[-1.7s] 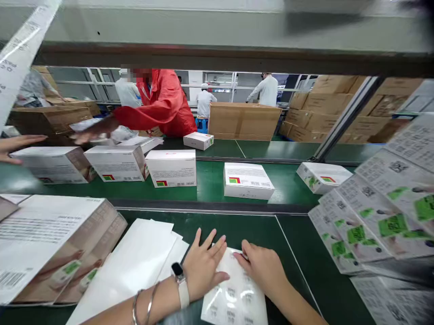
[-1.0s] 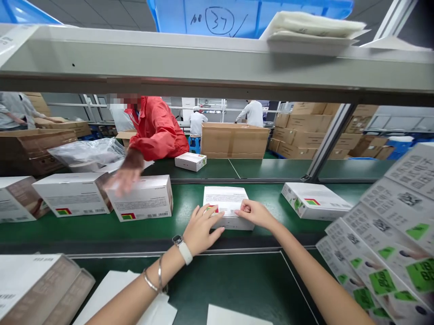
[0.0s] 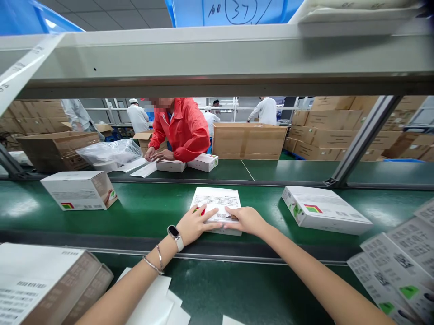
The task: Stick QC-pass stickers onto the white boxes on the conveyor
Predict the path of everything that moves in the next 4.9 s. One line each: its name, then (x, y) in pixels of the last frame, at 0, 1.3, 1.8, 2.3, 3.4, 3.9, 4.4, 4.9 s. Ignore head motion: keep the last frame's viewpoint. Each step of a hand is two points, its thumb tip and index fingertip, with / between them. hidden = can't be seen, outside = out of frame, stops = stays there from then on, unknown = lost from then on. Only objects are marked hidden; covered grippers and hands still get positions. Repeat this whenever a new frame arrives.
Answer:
white product box: (216, 209) (172, 167) stops
white product box: (324, 209) (324, 209) (324, 209) (324, 209) (251, 198) (234, 201) (220, 202) (222, 195)
white QC sticker sheet: (232, 321) (232, 321) outside outside hidden hidden hidden hidden
clear round QC sticker: hidden outside outside outside (251, 206) (232, 214) hidden hidden
left hand: (207, 225)/(224, 225) (246, 297)/(247, 260) outside outside/(269, 318) (233, 223)/(243, 211) (221, 217)/(233, 212) (201, 200)/(202, 199) (202, 198)/(189, 179)
right hand: (225, 228)/(223, 210) (281, 293)/(283, 302) outside outside (254, 206)/(259, 206) (233, 221)/(232, 205) (234, 196)/(232, 201) (239, 201)/(239, 192)

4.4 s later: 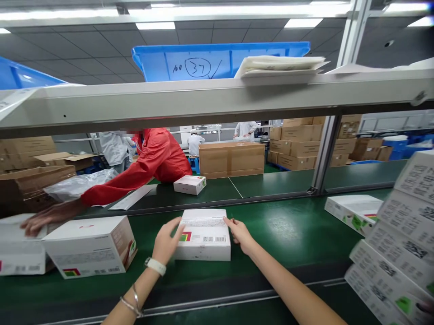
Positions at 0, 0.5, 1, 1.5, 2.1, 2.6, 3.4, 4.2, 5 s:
white product box: (203, 234) (201, 224) (154, 194) stops
clear round QC sticker: hidden hidden hidden outside outside (267, 322) (268, 304) outside (267, 246)
left hand: (187, 231)/(189, 229) (188, 229)/(173, 208) outside unknown
right hand: (222, 221)/(221, 226) (227, 227)/(226, 215) outside outside outside (271, 317)/outside (279, 304)/(276, 324) (263, 324)/outside (276, 241)/(286, 243)

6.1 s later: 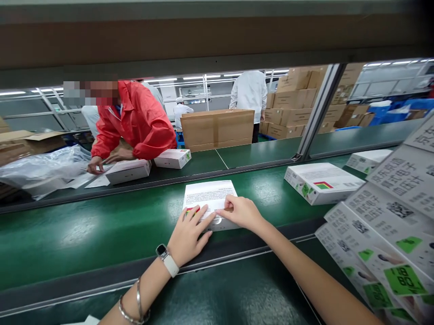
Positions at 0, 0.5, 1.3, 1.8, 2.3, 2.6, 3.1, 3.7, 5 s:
white product box: (212, 204) (190, 210) (180, 205) hidden hidden hidden hidden hidden hidden
white product box: (322, 182) (322, 182) (322, 182) (322, 182) (322, 182) (322, 182) (322, 182) (322, 182) (204, 218)
white QC sticker sheet: hidden hidden hidden outside outside (225, 322) (225, 322) (216, 304) (216, 304)
clear round QC sticker: (217, 218) (204, 220) hidden hidden hidden hidden hidden hidden hidden
clear round QC sticker: hidden hidden hidden hidden outside outside outside (249, 210) (209, 222)
left hand: (208, 231)/(216, 214) (195, 230)/(207, 216) (166, 209)/(148, 184) outside outside/(217, 308) outside/(212, 292) outside/(212, 292) (241, 250)/(238, 214) (186, 222)/(191, 214)
right hand: (218, 211)/(227, 211) (218, 202)/(225, 197) (210, 202)/(211, 188) outside outside (225, 317)/(236, 311) (230, 324)/(243, 310) (255, 206)/(265, 206) (231, 205)/(231, 201)

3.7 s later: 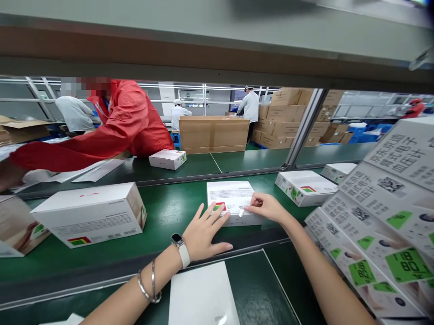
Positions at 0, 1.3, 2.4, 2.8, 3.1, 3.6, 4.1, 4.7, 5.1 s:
white product box: (233, 202) (201, 213) (108, 225) stops
white product box: (305, 187) (305, 187) (305, 187) (305, 187) (305, 187) (305, 187) (230, 198) (216, 200) (205, 203)
white QC sticker sheet: (202, 296) (202, 296) (207, 321) (206, 317) (207, 319) (209, 322) (204, 295) stops
clear round QC sticker: (241, 211) (203, 221) hidden hidden hidden hidden hidden hidden hidden
clear round QC sticker: hidden hidden outside outside outside (230, 229) (234, 204) (225, 208) (214, 213)
left hand: (231, 248)/(230, 214) (181, 220)/(186, 213) (190, 308)/(203, 282) (190, 307)/(202, 282) unknown
right hand: (246, 209)/(255, 208) (224, 206)/(223, 203) (198, 316)/(204, 309) (195, 313)/(196, 303) (189, 321)/(192, 310) (234, 226)/(242, 226) (240, 202)/(249, 203) (233, 207)/(233, 198) (219, 217)/(216, 203)

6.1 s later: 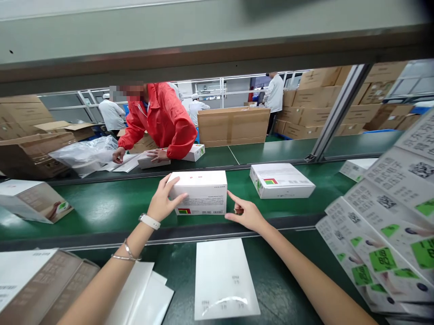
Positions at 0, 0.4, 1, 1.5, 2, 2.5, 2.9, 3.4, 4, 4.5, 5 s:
white product box: (199, 192) (164, 189) stops
white product box: (281, 181) (281, 181) (281, 181) (281, 181) (240, 172) (227, 175) (216, 179) (205, 182) (178, 196) (153, 204) (153, 204)
white QC sticker sheet: (224, 278) (228, 280) (227, 281) (221, 255) (221, 255) (221, 255) (221, 255) (221, 255) (225, 277) (223, 274) (227, 278)
clear round QC sticker: (236, 279) (236, 279) (237, 271) (255, 184) (242, 188) (232, 189) (222, 196) hidden hidden hidden hidden
clear round QC sticker: hidden hidden hidden hidden hidden hidden hidden hidden (205, 304) (206, 311) (233, 244)
left hand: (184, 193)/(179, 177) (224, 267)/(236, 255) (224, 271)/(241, 260) (240, 201)/(243, 188) (232, 193)/(238, 184) (219, 193)/(229, 189) (206, 197)/(222, 195) (193, 183)/(193, 179) (176, 207)/(175, 189) (210, 282)/(222, 267) (210, 277)/(223, 263)
right hand: (228, 214)/(228, 192) (246, 261)/(248, 262) (240, 264)/(246, 259) (259, 183)/(266, 184) (244, 186)/(251, 186) (237, 182)/(242, 183) (225, 195)/(223, 184) (222, 185)/(221, 184) (223, 241)/(219, 229) (214, 296)/(219, 293) (239, 242)/(246, 237)

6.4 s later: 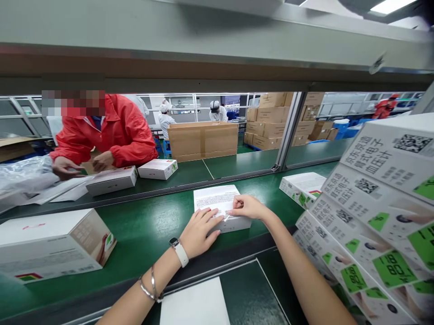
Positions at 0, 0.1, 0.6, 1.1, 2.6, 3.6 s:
white product box: (221, 208) (219, 208) (202, 213) (183, 224) outside outside
white QC sticker sheet: (195, 305) (195, 305) (195, 305) (195, 305) outside outside
clear round QC sticker: (226, 216) (224, 217) (213, 221) (198, 227) hidden hidden
clear round QC sticker: hidden hidden hidden hidden outside (240, 226)
left hand: (218, 232)/(225, 218) (216, 232)/(224, 218) (204, 234)/(215, 220) (184, 244)/(196, 238) outside/(206, 320) (210, 293)/(219, 267)
right hand: (229, 214)/(236, 211) (226, 215)/(233, 212) (218, 231)/(214, 212) (207, 229)/(204, 216) outside (246, 223)/(255, 223)

